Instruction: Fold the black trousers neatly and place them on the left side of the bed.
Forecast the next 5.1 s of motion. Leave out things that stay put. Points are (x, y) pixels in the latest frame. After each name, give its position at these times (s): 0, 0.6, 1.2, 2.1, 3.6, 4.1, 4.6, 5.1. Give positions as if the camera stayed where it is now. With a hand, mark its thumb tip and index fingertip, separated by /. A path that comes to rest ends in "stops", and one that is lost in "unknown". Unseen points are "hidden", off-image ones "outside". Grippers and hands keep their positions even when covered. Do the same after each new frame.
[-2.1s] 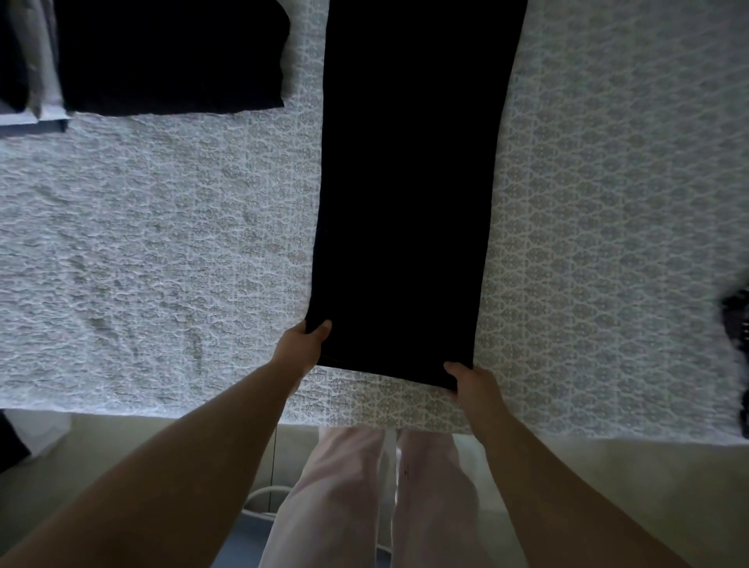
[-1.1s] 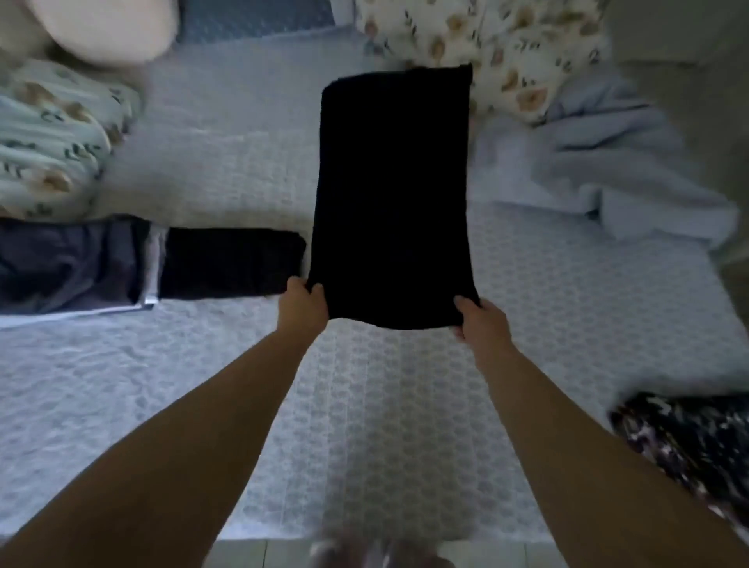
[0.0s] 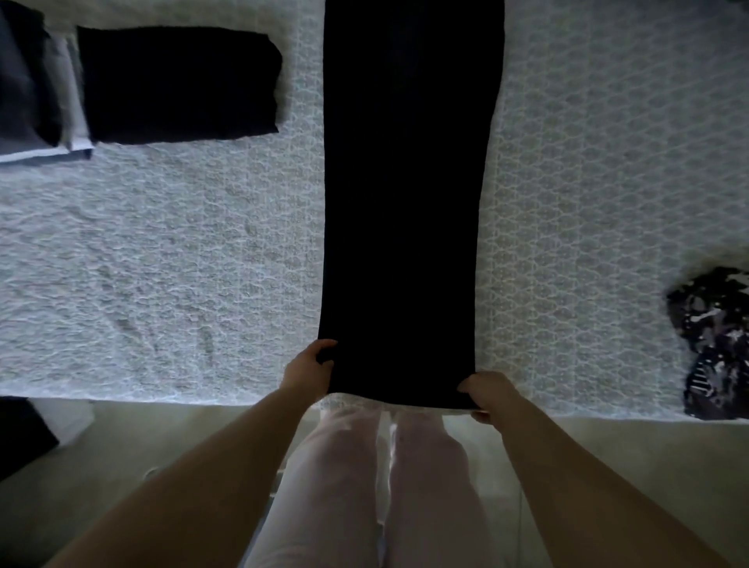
black trousers with white drawstring: (406, 170) (411, 113) (407, 146) (407, 127) (407, 130) (407, 130) (412, 107) (412, 207)
left hand: (324, 362)/(336, 345) (311, 218)/(327, 227) (342, 282)/(337, 282) (334, 241)/(337, 250) (392, 264)/(383, 227) (341, 280)/(355, 244) (334, 280)/(357, 273) (325, 349)/(330, 342)
right hand: (464, 392)/(462, 392) (488, 235)/(477, 243) (456, 290)/(460, 284) (468, 249)/(480, 258) (409, 269)/(424, 236) (454, 286)/(436, 248) (468, 292)/(451, 280) (459, 361)/(457, 355)

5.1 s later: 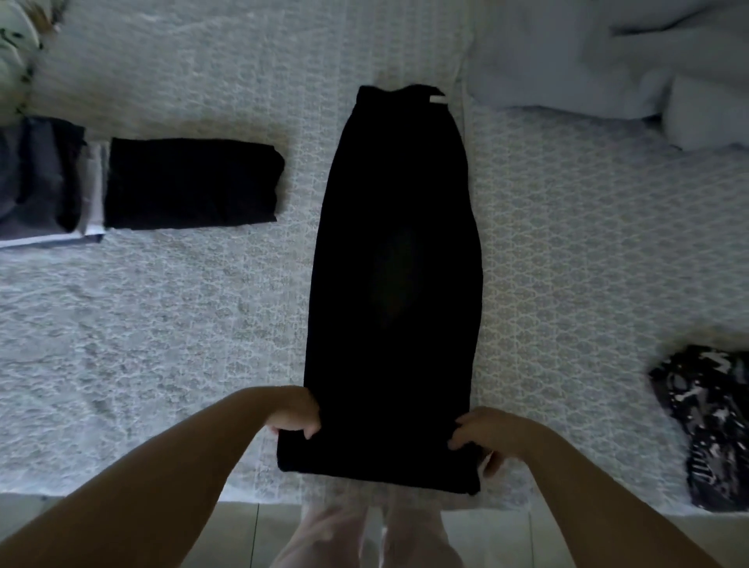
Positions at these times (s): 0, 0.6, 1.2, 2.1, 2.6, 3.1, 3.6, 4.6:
black trousers with white drawstring: (396, 287) (397, 275) (398, 280) (397, 287) (397, 289) (398, 251) (396, 293) (398, 277)
left hand: (308, 430)/(314, 422) (324, 407)/(311, 401) (326, 392)/(327, 380) (326, 415)/(304, 383) (318, 431)/(348, 389) (335, 403)/(349, 366) (319, 446)/(331, 418) (326, 365)/(309, 367)
right hand: (447, 443)/(446, 436) (447, 418)/(447, 409) (449, 406)/(452, 388) (442, 409)/(464, 379) (440, 434)/(433, 393) (450, 399)/(435, 379) (464, 438)/(461, 435) (453, 375)/(474, 371)

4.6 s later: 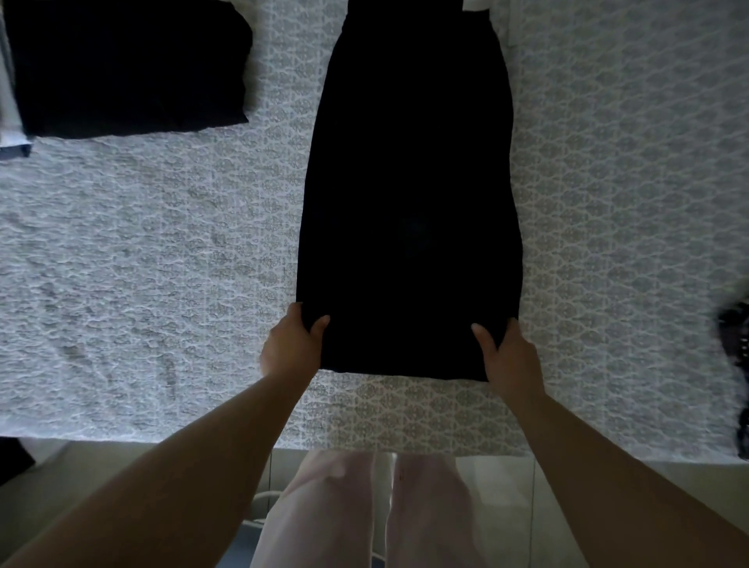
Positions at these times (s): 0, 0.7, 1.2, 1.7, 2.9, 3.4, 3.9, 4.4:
black trousers with white drawstring: (410, 199) (409, 204) (411, 187) (413, 294) (423, 284) stops
left hand: (322, 310)/(303, 311) (364, 369)/(377, 307) (329, 339)/(348, 300) (319, 379)/(326, 366) (466, 241)/(460, 167) (464, 242)/(453, 166) (464, 242)/(453, 167) (485, 246)/(516, 160)
right hand: (475, 321)/(499, 314) (432, 385)/(425, 319) (484, 349)/(473, 309) (523, 379)/(524, 377) (493, 188)/(486, 202) unknown

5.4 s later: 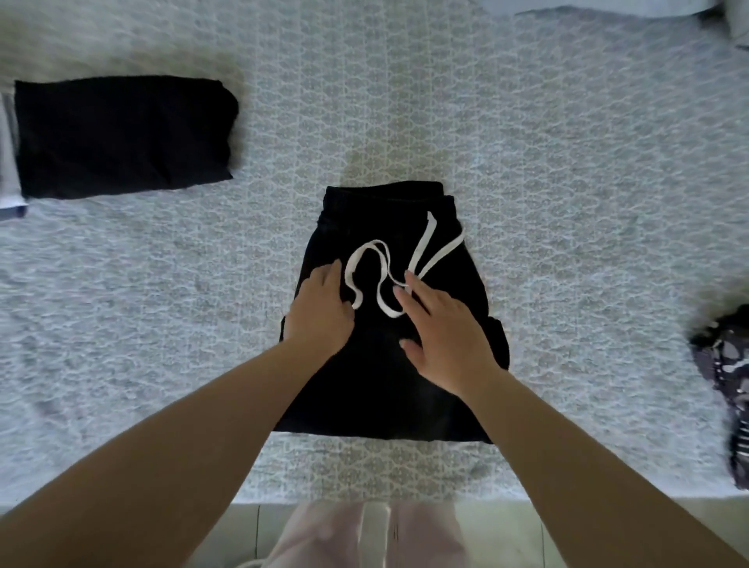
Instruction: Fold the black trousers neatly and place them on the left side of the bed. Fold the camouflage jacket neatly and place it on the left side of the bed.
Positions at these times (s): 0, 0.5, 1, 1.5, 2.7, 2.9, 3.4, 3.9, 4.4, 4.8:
black trousers with white drawstring: (389, 322) (389, 322) (395, 291) (393, 340) (394, 337) (355, 307) (121, 134) (122, 127) stops
left hand: (346, 296)/(334, 258) (321, 404)/(349, 366) (305, 376)/(325, 346) (295, 284)/(312, 252) (331, 309)/(334, 342) (278, 280)/(280, 312) outside (12, 101)/outside (93, 120)/(82, 89) (178, 137)/(172, 89)
right hand: (399, 338)/(396, 283) (437, 430)/(407, 368) (486, 383)/(474, 354) (499, 290)/(495, 255) (435, 308)/(449, 338) (392, 285)/(419, 308) (123, 80)/(179, 115) (176, 79)/(210, 99) (142, 127)/(167, 90) (204, 144)/(210, 104)

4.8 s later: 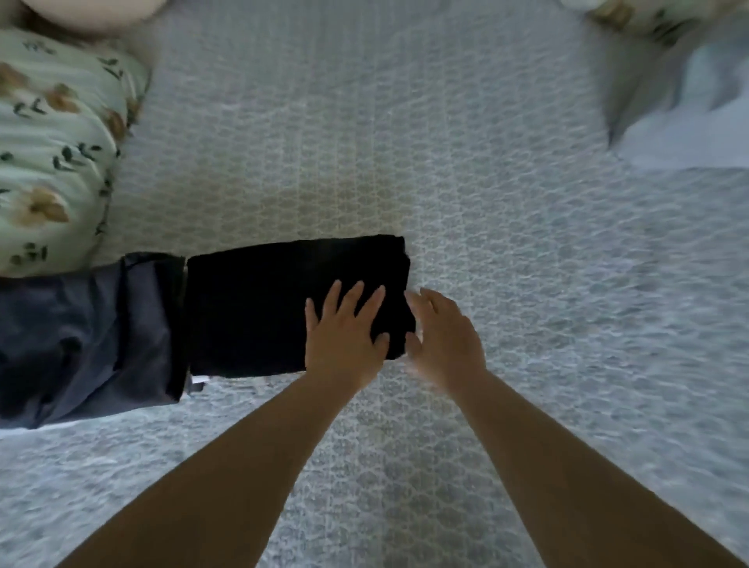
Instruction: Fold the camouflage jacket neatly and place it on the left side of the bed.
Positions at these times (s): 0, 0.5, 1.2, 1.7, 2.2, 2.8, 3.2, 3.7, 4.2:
left hand: (390, 326)/(384, 279) outside outside outside unknown
right hand: (409, 327)/(410, 285) outside outside outside unknown

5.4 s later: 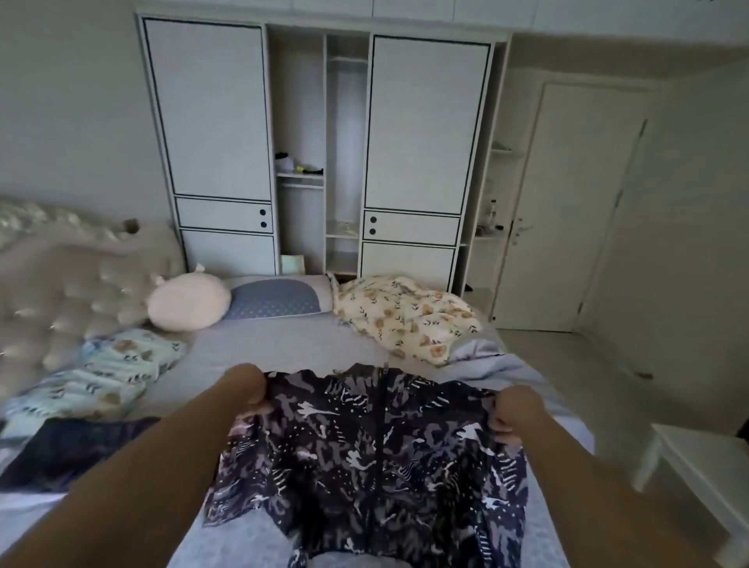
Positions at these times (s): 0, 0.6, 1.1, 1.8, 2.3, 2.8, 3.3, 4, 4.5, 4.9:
camouflage jacket: (377, 466) (369, 473) (362, 454) (367, 447) (369, 454) (349, 506) (351, 507) (364, 517) (382, 494) (393, 467)
left hand: (262, 379)/(257, 384) (244, 311)/(246, 314) (298, 360)/(297, 360) (334, 512)/(326, 487) (316, 521)/(303, 532) outside outside (418, 561)/(418, 566) (416, 472)/(413, 450) (456, 471)/(451, 451)
right hand: (500, 399)/(495, 404) (500, 334)/(488, 349) (431, 366)/(436, 368) (374, 506)/(392, 498) (392, 562)/(383, 534) outside outside (466, 567)/outside (477, 506)/(478, 510) (560, 510)/(560, 505)

